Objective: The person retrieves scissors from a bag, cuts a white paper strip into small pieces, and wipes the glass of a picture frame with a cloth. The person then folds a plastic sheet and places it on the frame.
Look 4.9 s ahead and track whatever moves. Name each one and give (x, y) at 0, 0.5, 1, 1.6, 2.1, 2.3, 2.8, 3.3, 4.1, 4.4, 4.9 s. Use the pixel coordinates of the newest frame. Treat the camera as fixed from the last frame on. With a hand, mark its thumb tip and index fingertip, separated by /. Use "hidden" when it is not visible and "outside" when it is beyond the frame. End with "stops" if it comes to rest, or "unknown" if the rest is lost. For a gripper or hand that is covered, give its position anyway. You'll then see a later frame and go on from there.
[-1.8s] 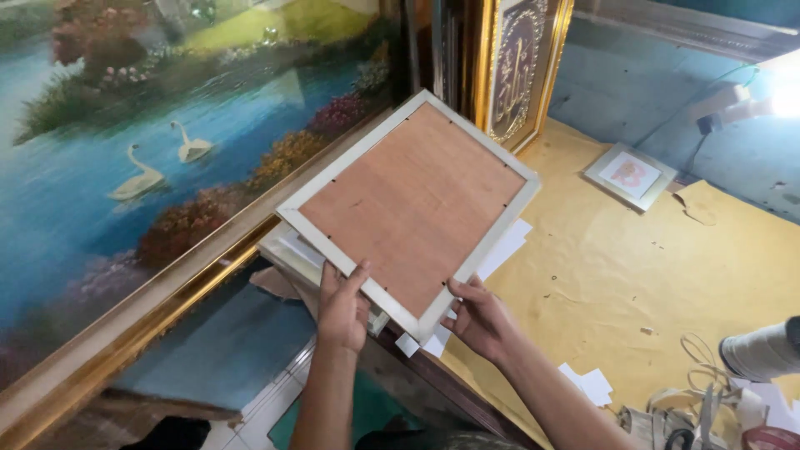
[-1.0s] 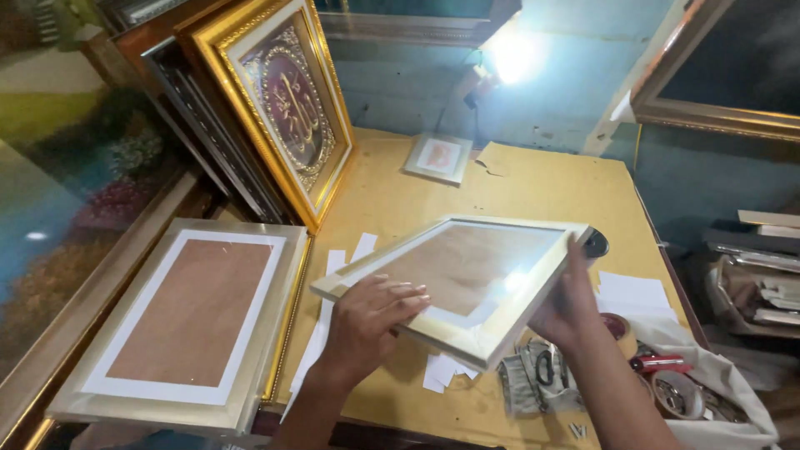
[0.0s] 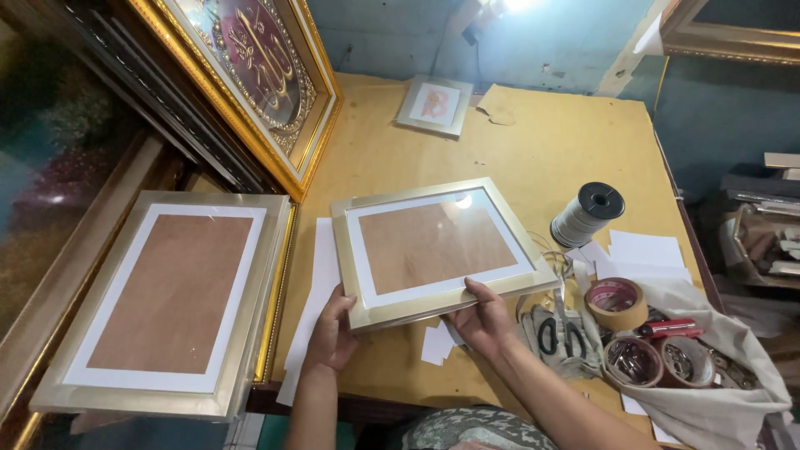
silver picture frame with white mat: (438, 246) (431, 249) (425, 244) (434, 234) (420, 226) (423, 232) (406, 246) (397, 253) (399, 258) stops
grey wiping cloth: (556, 344) (556, 344) (556, 344) (556, 344) (556, 344) (556, 344) (556, 344) (542, 348) (571, 303) (588, 288) (631, 273)
left hand: (356, 297)/(354, 273) (340, 286)/(357, 276) (351, 285)/(344, 264) (341, 272)/(324, 260) (294, 229)/(303, 237) (308, 232)/(308, 235) (323, 252)/(334, 243) (328, 265)/(331, 256) (332, 270)/(340, 265) (334, 270)/(340, 263) (338, 274)/(346, 268)
right hand: (464, 283)/(459, 279) (475, 290)/(468, 297) (457, 298)/(451, 311) (521, 223)/(523, 245) (515, 243)/(510, 229) (520, 248)/(515, 235) (500, 227)/(498, 230) (536, 296)/(533, 281) (573, 302)/(571, 297) (601, 279)/(606, 265) (650, 272)/(667, 242)

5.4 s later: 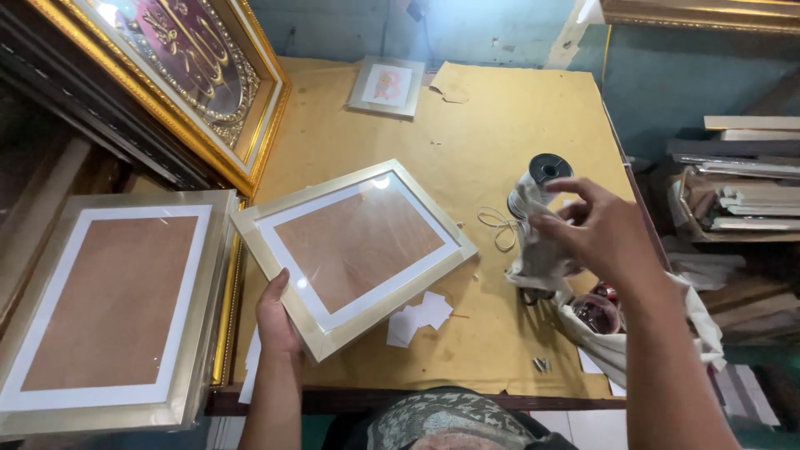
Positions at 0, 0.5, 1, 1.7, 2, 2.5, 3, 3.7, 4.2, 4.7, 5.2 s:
silver picture frame with white mat: (358, 247) (357, 251) (347, 258) (346, 266) (340, 270) (334, 269) (336, 268) (331, 258) (342, 244) (349, 240) (353, 241)
grey wiping cloth: (541, 247) (345, 287) (374, 231) (275, 267) (352, 219) (342, 203) (329, 207) (251, 278) (417, 273) (429, 284) (386, 300)
left hand: (287, 269)/(294, 264) (287, 273)/(305, 268) (248, 273)/(286, 260) (224, 288)/(272, 264) (269, 305)/(271, 284) (270, 301)/(268, 278) (275, 297)/(273, 277) (176, 278)/(238, 247) (271, 261)/(268, 232) (286, 250)/(258, 224) (287, 250)/(265, 227)
right hand: (531, 223)/(543, 190) (361, 312)/(343, 269) (355, 236)/(370, 206) (266, 293)/(257, 252) (337, 219)/(352, 195) (336, 204)/(337, 179) (320, 210)/(319, 185) (253, 288)/(223, 260) (407, 278)/(406, 250) (429, 295)/(420, 262) (382, 320)/(369, 284)

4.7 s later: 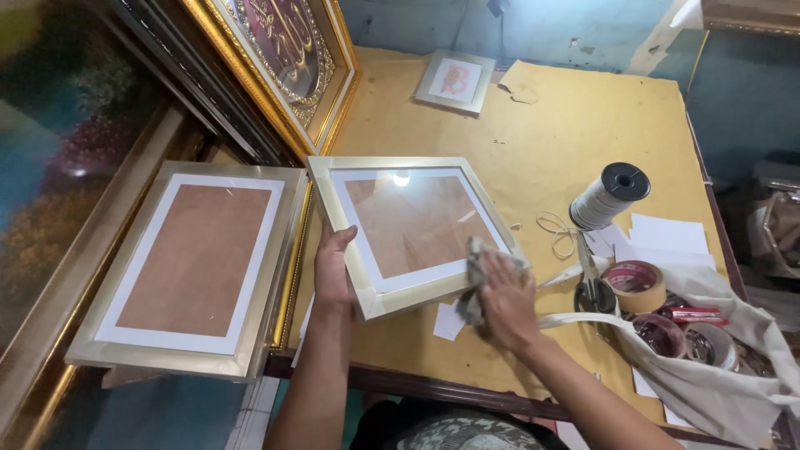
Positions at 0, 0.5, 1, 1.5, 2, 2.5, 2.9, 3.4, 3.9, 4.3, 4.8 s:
silver picture frame with white mat: (416, 225) (420, 226) (418, 230) (414, 239) (415, 242) (410, 244) (405, 244) (401, 244) (409, 253) (406, 254) (405, 243)
grey wiping cloth: (488, 278) (445, 287) (422, 282) (437, 281) (353, 254) (461, 239) (410, 229) (444, 228) (362, 226) (456, 215) (417, 263)
left hand: (359, 227)/(334, 200) (359, 227)/(338, 204) (352, 224)/(329, 203) (296, 243)/(318, 223) (286, 244)/(329, 223) (280, 242)/(315, 222) (281, 240)/(312, 217) (290, 243)/(313, 221) (307, 238)/(307, 242) (323, 248)/(306, 245) (324, 231)/(312, 221)
right hand: (485, 289)/(478, 256) (439, 306)/(429, 270) (413, 308)/(402, 272) (422, 303)/(422, 266) (350, 304)/(343, 262) (438, 233)/(453, 214) (403, 239)/(396, 213) (434, 230)/(436, 208) (349, 235)/(342, 209) (440, 214)/(447, 194) (407, 287)/(401, 255)

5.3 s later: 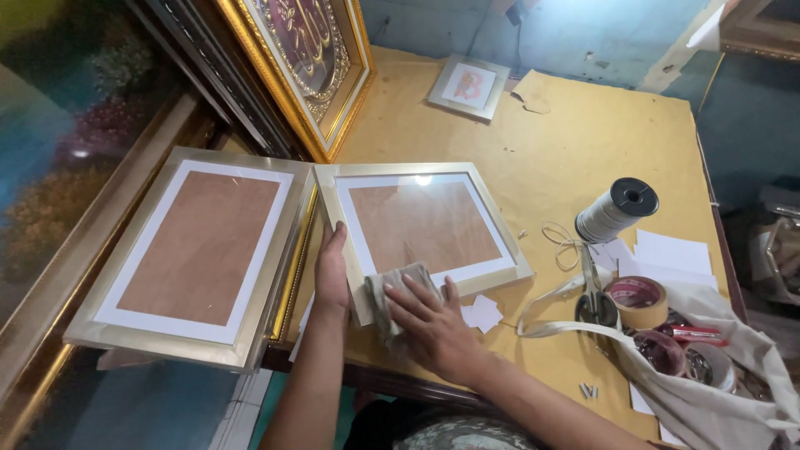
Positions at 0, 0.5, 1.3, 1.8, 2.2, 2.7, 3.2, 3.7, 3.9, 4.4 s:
silver picture frame with white mat: (422, 233) (426, 232) (426, 233) (424, 234) (422, 240) (426, 244) (419, 252) (428, 250) stops
grey wiping cloth: (398, 297) (475, 279) (433, 294) (483, 291) (412, 242) (390, 292) (401, 252) (376, 252) (395, 268) (380, 223)
left hand: (341, 224)/(338, 205) (354, 209)/(338, 202) (352, 208)/(336, 203) (349, 211)/(340, 204) (320, 218)/(344, 202) (306, 249)/(336, 229) (300, 239)/(312, 235) (306, 255)/(334, 234) (299, 256)/(329, 232) (338, 243)/(343, 217)
right hand: (407, 344)/(383, 305) (470, 303)/(466, 271) (423, 297)/(423, 285) (479, 283)/(476, 269) (385, 256)/(380, 227) (385, 343)/(362, 293) (375, 269)/(368, 238) (342, 262)/(344, 224) (363, 294)/(353, 262) (344, 237)/(342, 205)

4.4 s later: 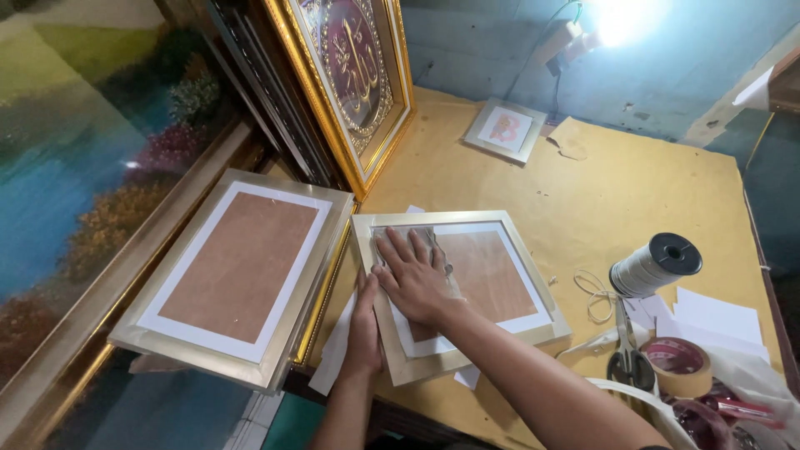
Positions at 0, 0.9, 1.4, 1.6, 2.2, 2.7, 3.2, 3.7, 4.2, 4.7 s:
silver picture frame with white mat: (459, 288) (462, 283) (455, 290) (455, 290) (459, 284) (463, 278) (462, 281) (465, 268) (481, 267) (484, 267)
grey wiping cloth: (412, 256) (478, 255) (477, 228) (473, 225) (514, 217) (466, 262) (512, 280) (588, 300) (647, 322) (647, 322)
left hand: (373, 273)/(378, 248) (387, 297)/(373, 256) (383, 301)/(373, 264) (385, 305)/(371, 266) (383, 298)/(372, 262) (387, 289)/(377, 256) (387, 280)/(368, 255) (398, 263)/(382, 252) (396, 275)/(394, 255) (396, 306)/(383, 294)
right hand: (377, 267)/(377, 236) (465, 248)/(473, 232) (460, 228)/(463, 216) (458, 224)/(464, 211) (499, 223)/(503, 211) (432, 276)/(445, 244) (489, 284)/(495, 261) (579, 299)/(581, 281) (578, 323)/(578, 324) (587, 322)/(583, 324)

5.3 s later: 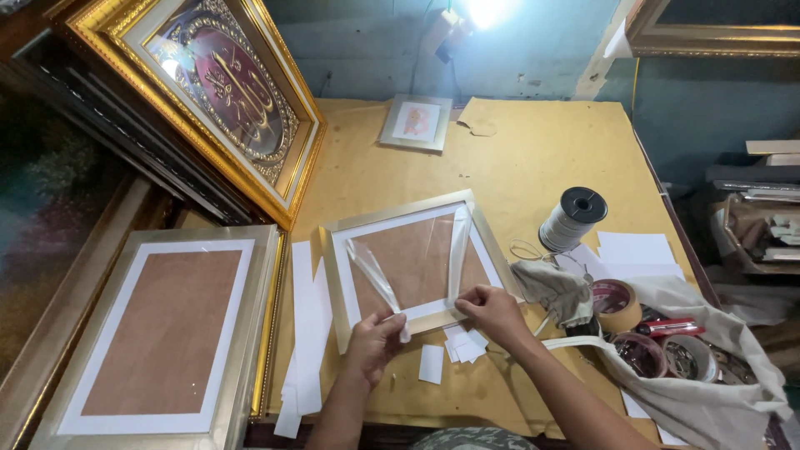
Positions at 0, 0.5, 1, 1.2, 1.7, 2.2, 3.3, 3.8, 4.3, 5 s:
clear plastic film strips: (390, 290) (410, 298) (399, 295) (403, 297) (421, 268) (400, 282) (380, 281) (394, 272) (490, 247) (430, 277)
left hand: (405, 316)/(400, 313) (431, 321)/(439, 331) (417, 308)/(422, 315) (431, 302)/(421, 316) (442, 251)/(455, 247) (437, 293)/(434, 297) (408, 283)/(413, 281) (426, 276)/(437, 290) (454, 285)/(456, 315) (450, 286)/(456, 305)
right hand: (457, 302)/(458, 307) (454, 342)/(447, 335) (506, 304)/(510, 302) (501, 289)/(504, 287) (465, 278)/(470, 279) (467, 261)/(462, 258) (443, 229)/(440, 211) (457, 296)/(451, 286) (468, 238)/(470, 248) (510, 231)/(524, 251)

